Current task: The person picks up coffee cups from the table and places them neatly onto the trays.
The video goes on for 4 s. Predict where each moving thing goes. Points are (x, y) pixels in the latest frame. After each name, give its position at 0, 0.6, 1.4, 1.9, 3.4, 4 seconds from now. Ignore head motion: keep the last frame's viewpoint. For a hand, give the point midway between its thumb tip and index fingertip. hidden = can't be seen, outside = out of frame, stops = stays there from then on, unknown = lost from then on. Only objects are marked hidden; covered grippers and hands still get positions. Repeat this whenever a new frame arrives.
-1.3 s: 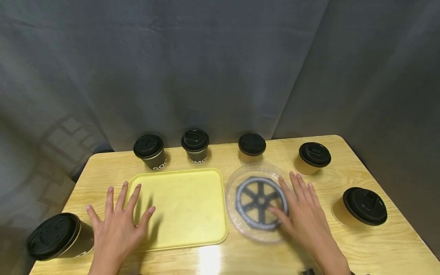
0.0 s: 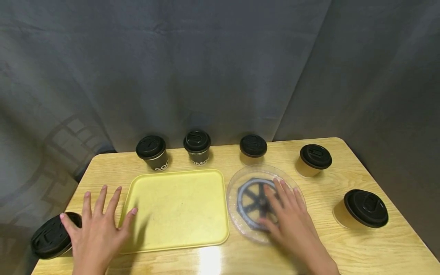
dark paper coffee cup with black lid: (60, 236) (60, 236) (60, 236) (60, 236) (136, 192) (138, 192)
left hand: (127, 202) (113, 204) (99, 206) (93, 209) (154, 184) (163, 146)
right hand: (264, 205) (254, 210) (241, 217) (234, 222) (222, 233) (216, 250)

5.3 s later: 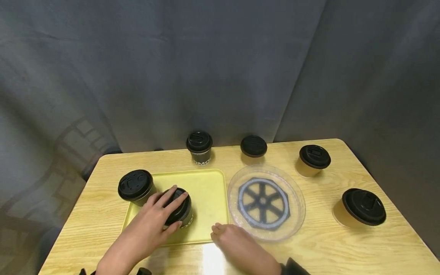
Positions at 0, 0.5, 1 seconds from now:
left hand: (186, 210) (168, 223) (159, 235)
right hand: (218, 242) (213, 217) (195, 142)

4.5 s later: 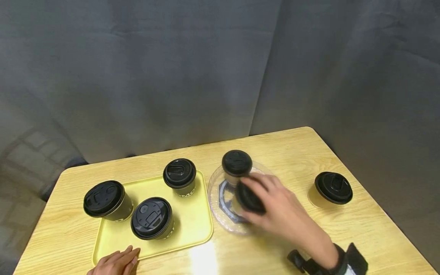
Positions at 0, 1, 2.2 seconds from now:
brown paper coffee cup with black lid: (236, 168) (236, 168) (255, 168)
brown paper coffee cup with black lid: (250, 198) (243, 206) (230, 197)
left hand: (139, 258) (227, 246) (216, 215)
right hand: (246, 196) (324, 191) (328, 185)

